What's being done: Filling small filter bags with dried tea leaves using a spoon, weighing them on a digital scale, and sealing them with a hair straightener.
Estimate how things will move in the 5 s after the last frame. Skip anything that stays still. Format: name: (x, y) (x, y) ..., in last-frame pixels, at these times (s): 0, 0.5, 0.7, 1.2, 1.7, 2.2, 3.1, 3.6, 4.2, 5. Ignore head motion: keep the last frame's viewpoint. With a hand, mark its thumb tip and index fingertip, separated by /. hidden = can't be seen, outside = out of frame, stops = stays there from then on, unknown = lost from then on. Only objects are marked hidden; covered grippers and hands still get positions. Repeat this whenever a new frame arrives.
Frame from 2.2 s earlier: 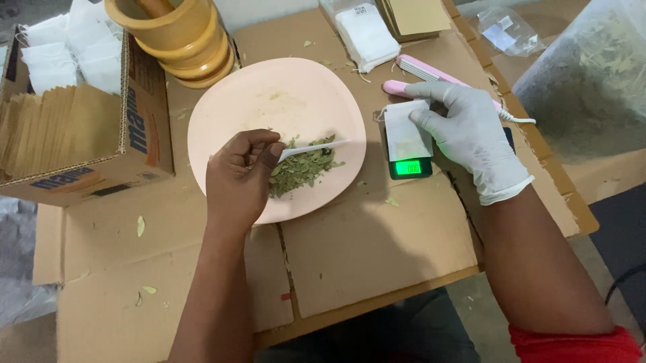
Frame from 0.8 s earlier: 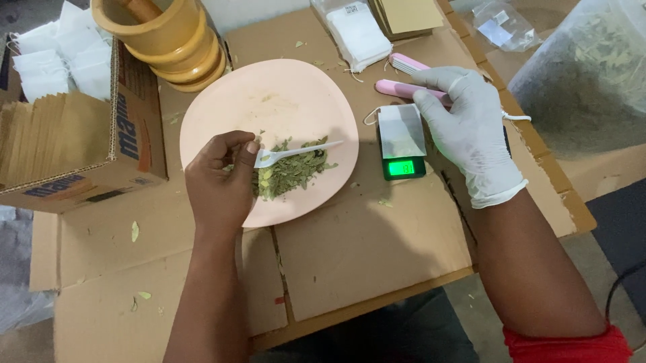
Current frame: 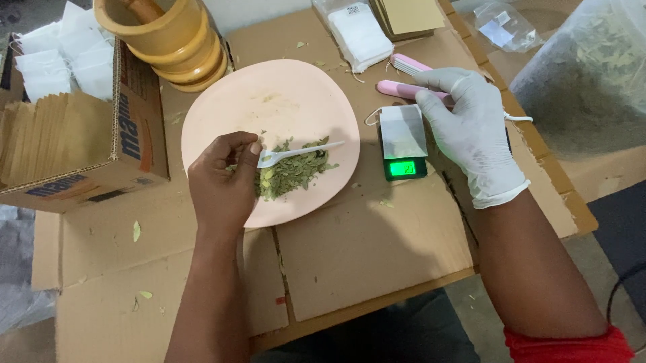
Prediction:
white filter bag: (403, 131) (403, 131) (403, 131) (403, 131) (403, 131) (384, 124) (217, 134) (202, 131) (208, 133) (223, 140)
white plastic spoon: (294, 152) (294, 152) (294, 152) (294, 152) (294, 152) (294, 152) (273, 156) (275, 150) (304, 117) (311, 122)
left hand: (255, 146)/(257, 141) (257, 147)/(258, 142) (256, 147)/(257, 142) (252, 144)/(254, 137) (251, 145)/(252, 137) (244, 142)/(247, 134) (207, 140)/(205, 138) (186, 135)/(187, 132) (192, 137)/(193, 135) (202, 139)/(203, 133)
right hand: (422, 93)/(386, 82) (421, 93)/(386, 85) (423, 93)/(386, 83) (418, 100)/(414, 79) (413, 105)/(409, 84) (404, 99)/(392, 78) (284, 145)/(275, 135) (293, 147)/(301, 148) (328, 112)/(322, 111) (319, 120)/(315, 121)

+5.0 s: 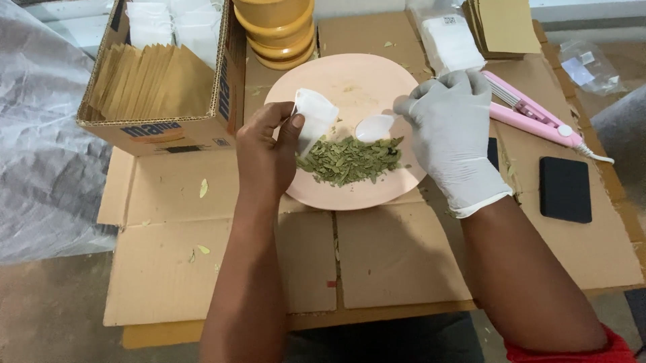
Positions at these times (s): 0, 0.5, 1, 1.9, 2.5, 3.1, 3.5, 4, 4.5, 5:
white filter bag: (315, 119) (319, 121) (318, 121) (332, 136) (339, 133) (336, 128) (333, 126) (330, 122) (316, 116) (322, 115)
white plastic spoon: (389, 120) (381, 130) (382, 132) (383, 107) (370, 109) (355, 102) (352, 98) (365, 87) (367, 127) hidden
left hand: (297, 115)/(298, 109) (303, 115)/(306, 115) (301, 115)/(305, 117) (315, 131)/(321, 133) (322, 132)/(326, 125) (323, 131)/(322, 134) (319, 128)/(318, 131) (313, 118)/(317, 123) (295, 110)/(302, 107) (299, 105)/(310, 106)
right hand: (396, 120)/(391, 120) (390, 128)/(385, 130) (399, 125)/(391, 123) (411, 100)/(395, 94) (432, 117)/(385, 101) (432, 115)/(378, 88) (430, 115)/(382, 95) (413, 90)/(388, 78) (382, 129)/(376, 121) (330, 141)/(332, 119)

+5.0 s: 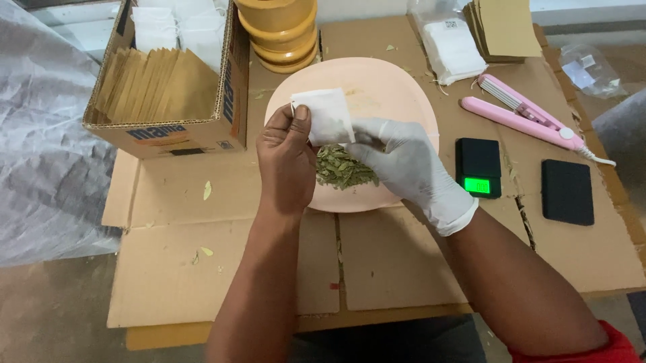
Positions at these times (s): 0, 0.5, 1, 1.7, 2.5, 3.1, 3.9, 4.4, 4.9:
white filter bag: (324, 117) (346, 120) (362, 122) (498, 141) (488, 145) stops
left hand: (302, 107)/(313, 108) (330, 117)/(341, 121) (340, 125)/(347, 116) (348, 124)/(347, 116) (344, 126)/(347, 115) stops
right hand: (333, 142)/(335, 121) (354, 119)/(350, 109) (380, 111)/(374, 105) (516, 135)/(494, 124) (510, 134)/(523, 105) (533, 129)/(535, 105) stops

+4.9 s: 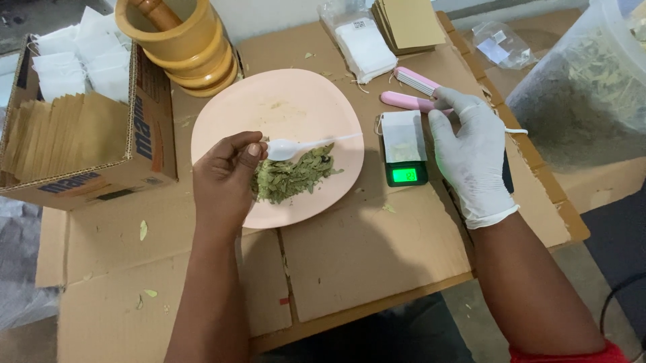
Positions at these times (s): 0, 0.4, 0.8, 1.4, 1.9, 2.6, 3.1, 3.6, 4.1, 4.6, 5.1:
white filter bag: (403, 136) (403, 136) (403, 136) (403, 136) (404, 137) (393, 133) (284, 139) (273, 150) (280, 174) (272, 155) (274, 149)
left hand: (257, 145)/(259, 134) (257, 146)/(260, 135) (256, 146)/(258, 134) (256, 145)/(259, 133) (256, 146)/(258, 134) (273, 152)/(272, 139) (290, 161)/(282, 144) (280, 157)/(271, 149) (275, 166)/(286, 136) (262, 155)/(263, 148) (262, 148)/(260, 141)
right hand: (437, 116)/(433, 93) (436, 115)/(434, 88) (431, 116)/(431, 90) (422, 116)/(422, 97) (419, 115)/(421, 95) (410, 108)/(411, 80) (313, 114)/(315, 86) (289, 130)/(275, 120) (274, 170)/(269, 168) (335, 113)/(320, 88) (429, 103)/(458, 105)

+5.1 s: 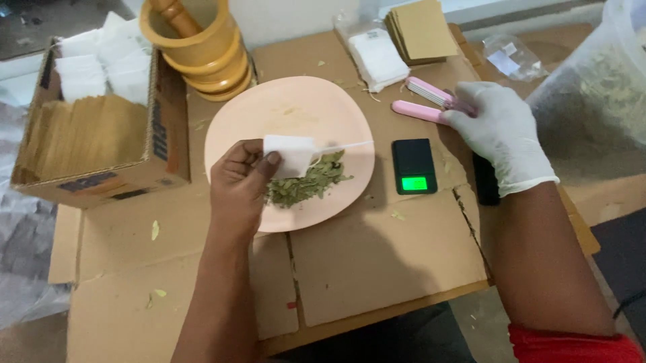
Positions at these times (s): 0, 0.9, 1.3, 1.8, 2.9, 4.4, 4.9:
white filter bag: (289, 156) (280, 152) (274, 153) (287, 157) (294, 160) stops
pink hair straightener: (449, 107) (422, 89) (307, 139) (314, 146) stops
left hand: (277, 155)/(275, 149) (265, 153)/(265, 146) (263, 154)/(262, 144) (274, 153)/(269, 147) (281, 155)/(271, 146) stops
right hand: (441, 114)/(469, 118) (427, 112)/(421, 78) (328, 160)/(320, 118) (334, 167)/(328, 129) (332, 158)/(324, 130) (329, 154)/(323, 139) (331, 151)/(328, 151)

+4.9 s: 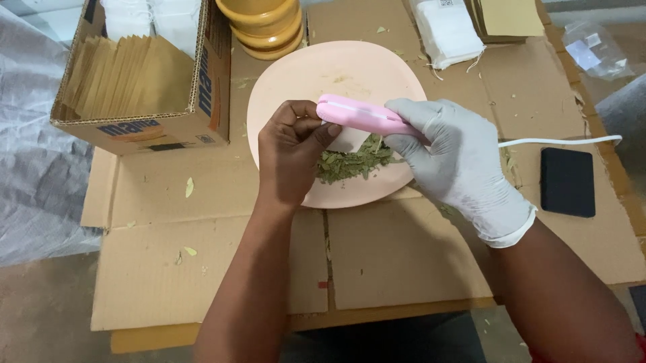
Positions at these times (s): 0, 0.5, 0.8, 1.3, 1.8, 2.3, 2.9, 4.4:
left hand: (337, 126)/(326, 117) (338, 127)/(325, 117) (334, 126)/(323, 96) (329, 122)/(324, 96) (328, 121)/(324, 100) stops
right hand: (393, 126)/(388, 126) (396, 129)/(386, 119) (398, 126)/(389, 121) (392, 131)/(389, 110) (394, 131)/(387, 107) (393, 137)/(387, 107) (401, 137)/(386, 108) (402, 137)/(387, 110)

